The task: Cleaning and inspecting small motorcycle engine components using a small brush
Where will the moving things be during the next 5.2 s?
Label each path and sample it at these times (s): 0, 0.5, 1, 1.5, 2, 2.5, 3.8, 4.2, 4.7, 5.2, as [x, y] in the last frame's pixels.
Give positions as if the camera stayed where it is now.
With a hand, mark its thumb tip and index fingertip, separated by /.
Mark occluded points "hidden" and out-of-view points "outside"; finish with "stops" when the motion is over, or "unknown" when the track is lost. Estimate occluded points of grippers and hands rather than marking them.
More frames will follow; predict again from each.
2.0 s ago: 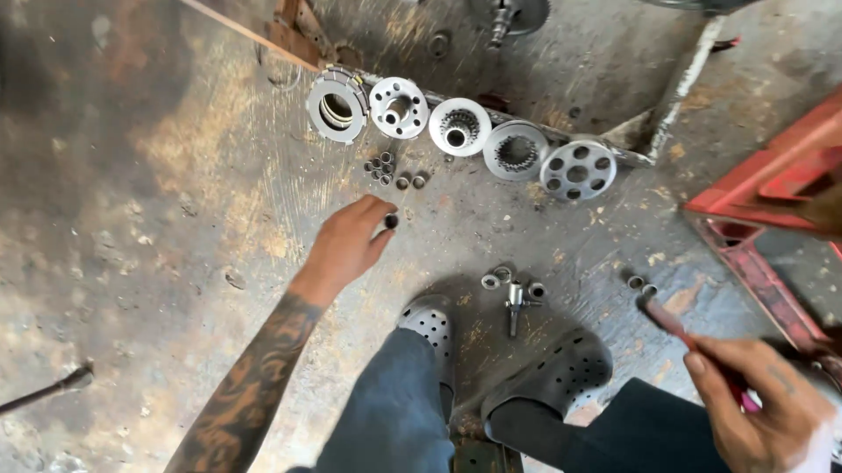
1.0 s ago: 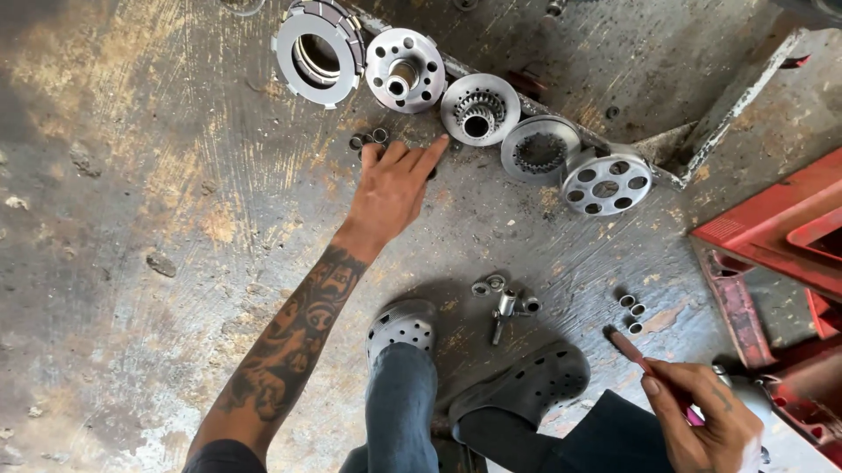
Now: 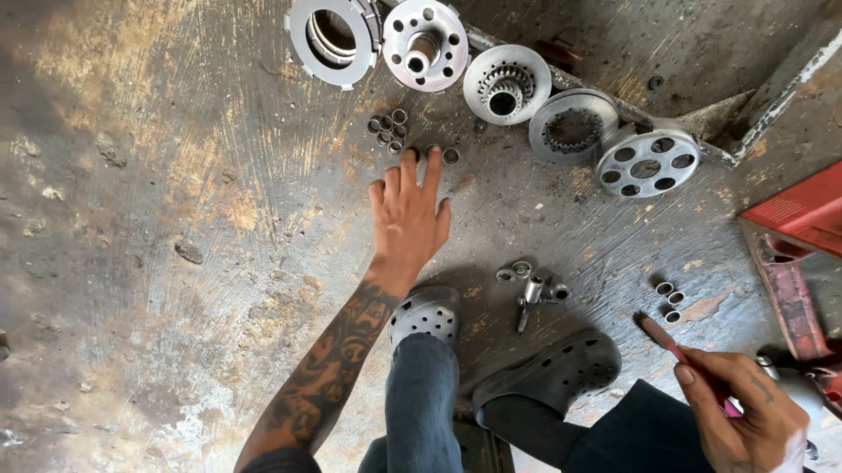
red-handled small brush: [676, 349] [678, 347] [679, 346] [683, 345] [676, 343] [678, 343] [806, 415] outside outside outside
small metal spring cup: [451, 156] [458, 157] [451, 164] [453, 160] [464, 160] [475, 159] [528, 182] stops
small metal spring cup: [412, 154] [420, 151] [431, 156] [435, 152] [442, 149] [450, 145] stops
small metal spring cup: [433, 151] [446, 143] [446, 143] [446, 143] [459, 136] [458, 154] [470, 154] stops
small metal spring cup: [664, 289] [664, 289] [664, 289] [664, 289] [664, 289] [664, 289] [664, 289] [664, 289] [606, 256] hidden
left hand: [443, 197]/[432, 147] [455, 203]/[450, 151] [450, 210]/[443, 161] [452, 204]/[450, 158] [460, 178]/[451, 132] [473, 208]/[468, 156] [595, 307]/[627, 280] [668, 317]/[713, 290] [639, 307]/[664, 282] unknown
right hand: [681, 374]/[686, 356] [682, 371]/[686, 353] [681, 371]/[687, 355] [686, 367]/[692, 352] [680, 366]/[684, 350] [680, 365]/[687, 349] [804, 439]/[815, 432] outside outside outside

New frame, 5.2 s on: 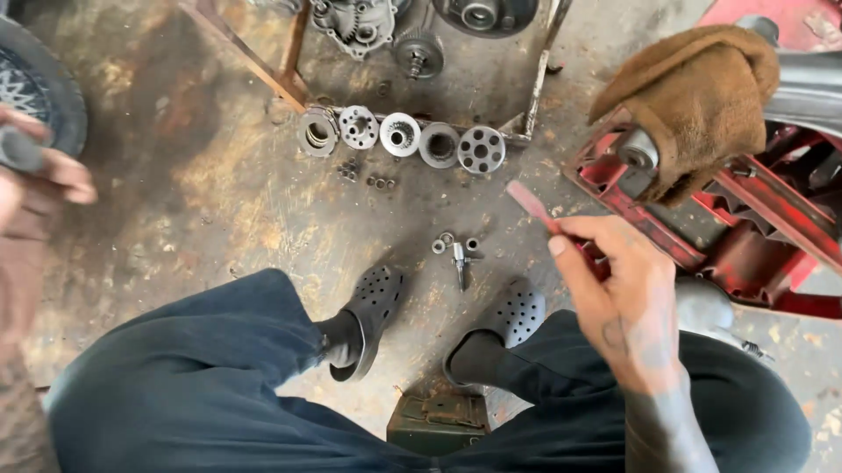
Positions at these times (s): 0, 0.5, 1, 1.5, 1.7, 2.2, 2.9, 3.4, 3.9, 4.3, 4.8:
red-handled small brush: [550, 223] [449, 246] [351, 219] [397, 196] [406, 208] [399, 214] [407, 210] [418, 217] stops
small metal spring cup: [18, 148] [379, 220] [337, 183] [364, 188] [367, 188] [377, 199] [388, 195] [390, 201] [396, 212] [389, 210] [377, 200]
left hand: [23, 174]/[35, 134] [346, 275]/[354, 214] [272, 239]/[257, 178] [293, 211]/[288, 168] [306, 210]/[311, 169] [322, 224]/[324, 191] [337, 226]/[337, 192] [344, 225]/[346, 192] [352, 235]/[352, 204] [353, 231]/[355, 199] [333, 223]/[331, 199]
right hand: [555, 250]/[560, 230] [457, 283]/[464, 247] [364, 248]/[360, 226] [406, 218]/[401, 196] [416, 228]/[411, 205] [409, 236]/[404, 214] [415, 232]/[407, 212] [425, 240]/[421, 221] [425, 244]/[418, 226] [426, 242]/[422, 223] [419, 246]/[415, 228]

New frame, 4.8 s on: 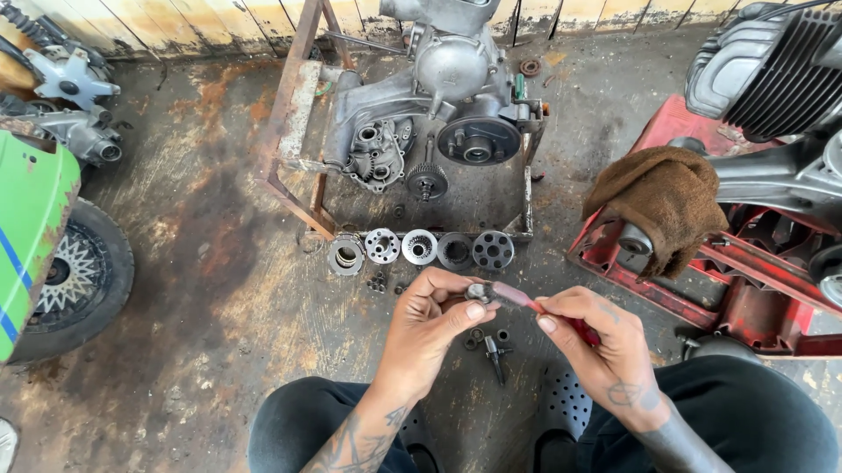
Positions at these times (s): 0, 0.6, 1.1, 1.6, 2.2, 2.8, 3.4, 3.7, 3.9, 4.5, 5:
small metal spring cup: [478, 292] [476, 285] [475, 281] [478, 284] [479, 284] [488, 294] [497, 292] [499, 290] [498, 289] [490, 292] [500, 299]
left hand: [479, 312]/[470, 293] [472, 303]/[476, 284] [464, 297]/[475, 270] [465, 297]/[479, 272] [466, 297]/[480, 267] [480, 306]/[483, 263] [487, 313]/[483, 272] [485, 312]/[486, 274] [484, 311]/[485, 275] [491, 316]/[489, 278] [495, 315]/[500, 286]

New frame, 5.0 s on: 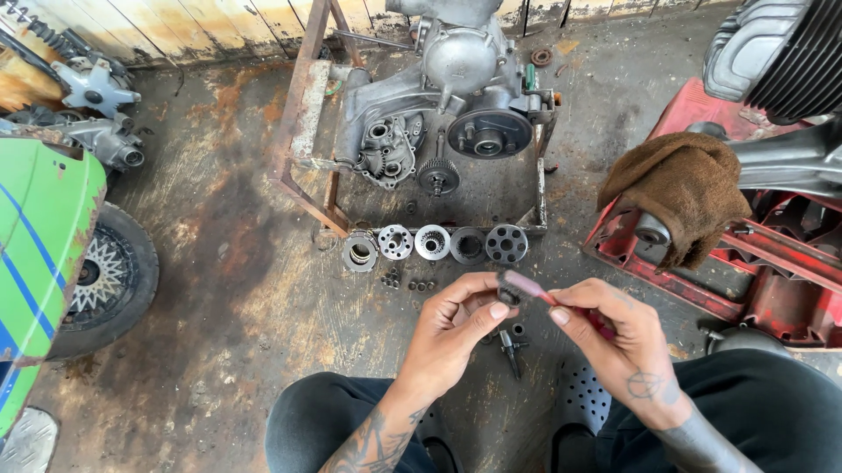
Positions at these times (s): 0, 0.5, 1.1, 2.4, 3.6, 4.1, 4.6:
red-handled small brush: [547, 298] [539, 309] [547, 302] [542, 309] [541, 316] [557, 323] [540, 330]
small metal spring cup: [507, 297] [496, 288] [495, 299] [493, 294] [498, 299] [513, 322] [501, 305]
left hand: [502, 313]/[507, 283] [494, 312]/[498, 279] [489, 314]/[498, 285] [489, 311]/[493, 283] [495, 314]/[499, 290] [505, 335]/[516, 312] [496, 318]/[503, 296]
right hand: [553, 320]/[548, 305] [551, 328]/[547, 311] [565, 322]/[557, 306] [562, 324]/[555, 309] [559, 336]/[553, 316] [569, 337]/[570, 324] [557, 340]/[547, 359]

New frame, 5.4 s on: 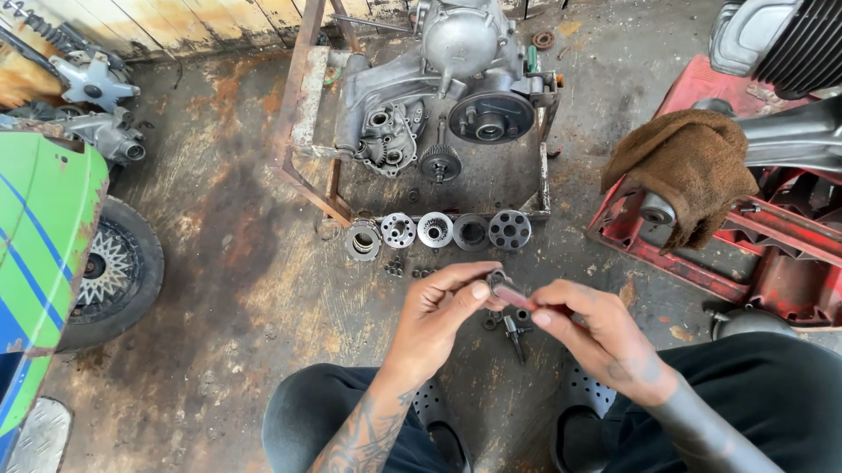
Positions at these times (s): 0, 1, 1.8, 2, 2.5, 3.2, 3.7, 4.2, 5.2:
red-handled small brush: [530, 307] [559, 302] [609, 254] [592, 268] [700, 315] [620, 299] [629, 315] [628, 318] [621, 316]
small metal spring cup: [496, 280] [465, 254] [349, 236] [392, 261] [403, 265] [413, 269] stops
left hand: [481, 290]/[491, 264] [455, 277]/[449, 246] [353, 250]/[351, 238] [395, 269]/[395, 264] [399, 272]/[403, 269] [408, 277]/[412, 279] [408, 279]/[413, 277] [408, 280]/[415, 271] [417, 280]/[413, 277]
right hand: [545, 314]/[536, 304] [571, 310]/[560, 313] [614, 267]/[611, 253] [599, 276]/[601, 268] [709, 327]/[714, 342] [624, 310]/[628, 304] [637, 324]/[639, 313] [637, 326]/[637, 314] [629, 324]/[630, 315]

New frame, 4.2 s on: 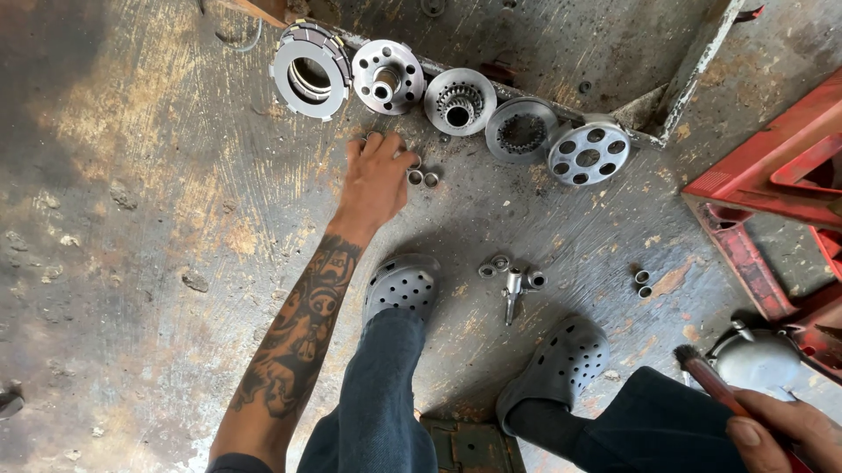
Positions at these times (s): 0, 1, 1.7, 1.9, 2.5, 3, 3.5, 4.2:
red-handled small brush: [725, 394] [720, 393] [712, 388] [714, 389] [718, 388] [715, 387] [767, 403] [754, 452]
left hand: [398, 173]/[414, 159] [413, 175]/[407, 166] [426, 194]/[430, 166] [427, 192]/[428, 166] [425, 194]/[432, 175] [424, 198]/[438, 165] [538, 237]/[557, 214] [617, 284]/[644, 263]
right hand: [738, 421]/[742, 396] [732, 421]/[733, 394] [724, 418]/[729, 390] [726, 418]/[730, 387] [729, 413]/[716, 384] [729, 413]/[714, 387] [777, 430]/[784, 408] outside/[770, 466]

